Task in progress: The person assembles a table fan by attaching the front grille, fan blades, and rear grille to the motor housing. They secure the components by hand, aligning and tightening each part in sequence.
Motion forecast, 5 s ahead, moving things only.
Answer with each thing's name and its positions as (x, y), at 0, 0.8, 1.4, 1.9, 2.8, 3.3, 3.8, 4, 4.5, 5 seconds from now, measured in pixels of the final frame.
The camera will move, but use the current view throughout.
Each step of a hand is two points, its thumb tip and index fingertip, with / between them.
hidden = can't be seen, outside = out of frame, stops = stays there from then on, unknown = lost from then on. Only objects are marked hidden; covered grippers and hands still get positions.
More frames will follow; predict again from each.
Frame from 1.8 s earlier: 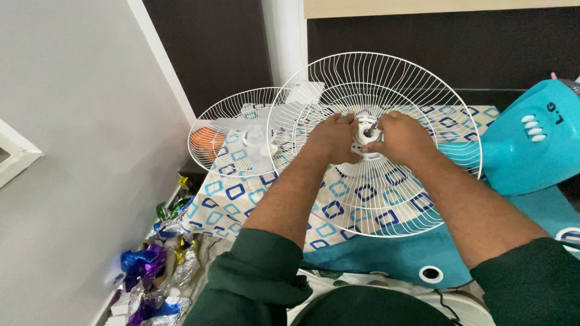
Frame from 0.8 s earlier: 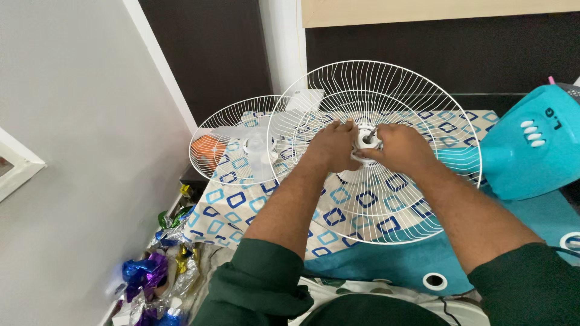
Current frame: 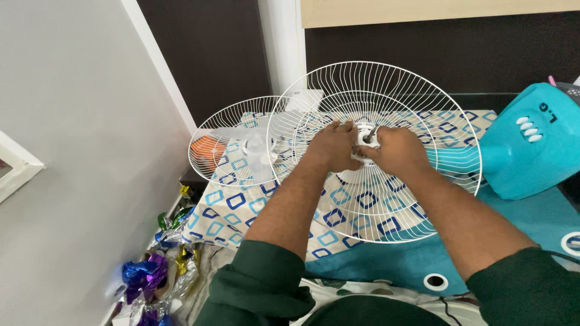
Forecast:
translucent three-blade fan propeller: (256, 143) (256, 143) (256, 143) (256, 143) (256, 143) (256, 143) (256, 143) (252, 149) (253, 150) (199, 83)
left hand: (359, 170)/(355, 127) (358, 171)/(354, 126) (357, 171)/(354, 128) (357, 172)/(355, 130) (361, 173)/(357, 123) (360, 169)/(356, 118) (235, 106)/(229, 104) (260, 160)/(239, 158) (268, 174)/(249, 173) (227, 115)/(220, 115)
right hand: (358, 152)/(381, 145) (357, 154)/(374, 138) (363, 158)/(378, 144) (368, 156)/(382, 128) (360, 161)/(384, 148) (361, 150)/(382, 158) (365, 167)/(390, 139) (363, 161)/(381, 145) (368, 164)/(378, 152) (374, 164)/(390, 140)

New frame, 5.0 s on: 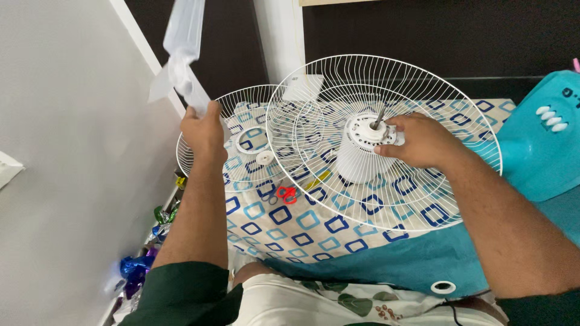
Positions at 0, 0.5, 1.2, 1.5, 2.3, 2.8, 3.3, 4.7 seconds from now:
white wire rear grille: (381, 143) (368, 138) (369, 137) (369, 133) (370, 132) (370, 132) (374, 131) (373, 141)
translucent three-blade fan propeller: (180, 71) (370, 97) (369, 104) (377, 98) (375, 93) (369, 106) (370, 105) (375, 105)
left hand: (216, 105)/(209, 104) (342, 129)/(323, 115) (344, 136)/(322, 113) (346, 135)/(325, 113) (346, 149)/(326, 114) (332, 135)/(305, 108) (262, 116)/(263, 112) (250, 125)/(261, 123)
right hand: (377, 152)/(393, 125) (379, 172)/(384, 138) (381, 180)/(386, 142) (376, 171)/(382, 137) (381, 157)/(387, 145) (375, 135)/(376, 110) (393, 110)/(422, 89) (367, 137)/(370, 108)

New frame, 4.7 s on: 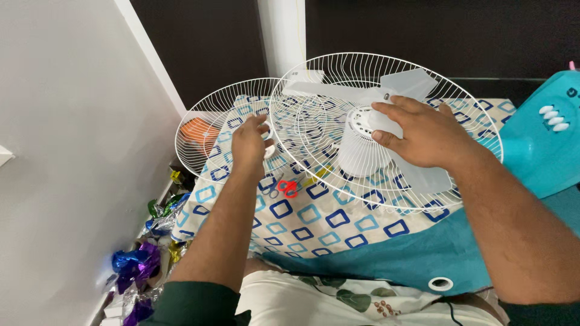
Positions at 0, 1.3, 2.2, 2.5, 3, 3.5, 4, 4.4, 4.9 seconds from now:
translucent three-blade fan propeller: (384, 102) (383, 109) (386, 112) (386, 121) stops
white blade cap nut: (267, 149) (344, 70) (421, 100) (416, 109) (395, 110) (390, 110) (386, 114) (385, 109) (383, 110)
left hand: (254, 118)/(264, 117) (346, 73)/(345, 83) (386, 124)/(372, 108) (392, 132)/(381, 90) (396, 149)/(381, 95) (397, 145)/(379, 92) (394, 148)/(368, 80) stops
right hand: (375, 135)/(378, 105) (398, 119)/(412, 71) (410, 115)/(418, 92) (409, 127)/(417, 103) (392, 135)/(397, 102) (390, 119)/(387, 99) (390, 122)/(378, 107) (378, 126)/(396, 103) (377, 121)/(394, 106)

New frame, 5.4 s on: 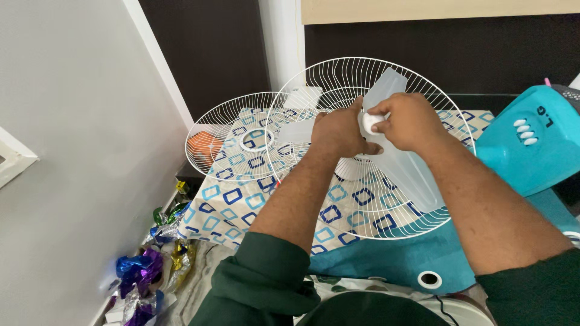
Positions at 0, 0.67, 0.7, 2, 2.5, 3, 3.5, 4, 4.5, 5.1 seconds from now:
left hand: (380, 158)/(356, 98) (379, 158)/(356, 98) (379, 158)/(356, 98) (365, 148)/(336, 118) (362, 144)/(335, 114) (361, 141)/(333, 114) (360, 140)/(333, 114) (356, 134)/(335, 115) (355, 142)/(351, 148) (357, 143)/(353, 149)
right hand: (370, 130)/(373, 114) (379, 126)/(369, 107) (376, 122)/(372, 101) (380, 132)/(367, 120) (378, 127)/(364, 113) (380, 123)/(363, 110) (383, 124)/(363, 111) (364, 126)/(373, 110) (384, 133)/(371, 105) (365, 118)/(384, 102)

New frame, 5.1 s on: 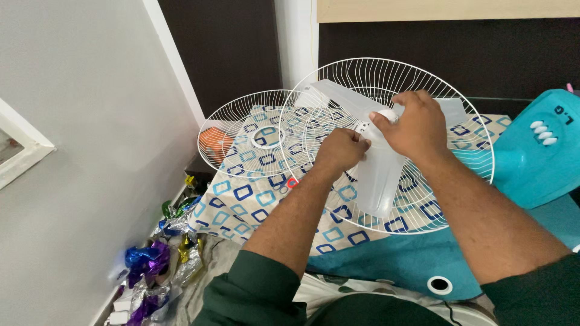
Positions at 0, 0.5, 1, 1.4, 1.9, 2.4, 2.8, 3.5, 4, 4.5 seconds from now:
white wire rear grille: (386, 146) (386, 147) (385, 148) (385, 148) (386, 148) (387, 149) (387, 149) (389, 139) (380, 134) (385, 135)
translucent three-blade fan propeller: (384, 126) (385, 126) (385, 129) (384, 127) (385, 127) (382, 131) (382, 131) (388, 114) stops
white blade cap nut: (386, 118) (384, 122) (385, 124) (383, 122) (384, 122) (384, 125) (384, 125) (389, 107) stops
left hand: (369, 144)/(364, 150) (371, 146)/(366, 153) (369, 145)/(364, 152) (370, 146)/(365, 155) (368, 143)/(363, 147) (392, 164)/(349, 136) (360, 164)/(357, 127) (309, 145)/(289, 124) (303, 140)/(316, 138) (302, 142)/(301, 133)
right hand: (379, 119)/(398, 103) (381, 112)/(401, 103) (382, 127)/(382, 118) (377, 107)/(400, 112) (380, 117)/(397, 116) (378, 122)/(395, 119) (381, 119)/(394, 116) (394, 119)/(405, 101) (476, 134)/(486, 137) (559, 170)/outside

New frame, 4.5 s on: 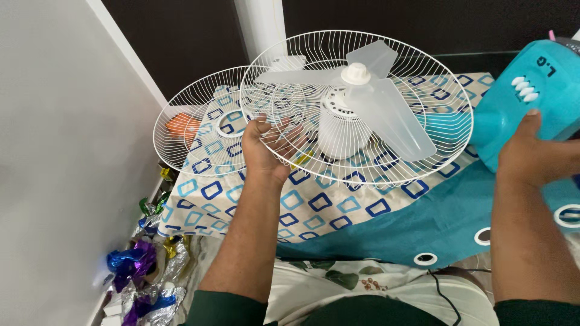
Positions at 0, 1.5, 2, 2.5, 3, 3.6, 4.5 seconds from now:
teal table fan body with white motor: (498, 120) (481, 112) (482, 109) (481, 114) stops
white wire rear grille: (355, 108) (350, 100) (351, 96) stops
white wire front grille: (232, 122) (232, 122) (232, 122) (232, 122) (233, 123) (192, 117) (216, 5)
left hand: (266, 125)/(266, 113) (255, 107)/(266, 108) (250, 109)/(257, 108) (222, 135)/(228, 133) (198, 161)/(184, 169) (167, 158)/(176, 159) (185, 127)/(194, 116)
right hand: (535, 125)/(578, 126) (495, 132)/(533, 122) (496, 139)/(548, 137) (481, 108)/(509, 95) (322, 150)/(328, 144) (311, 161)/(315, 151) (327, 89)/(353, 82)

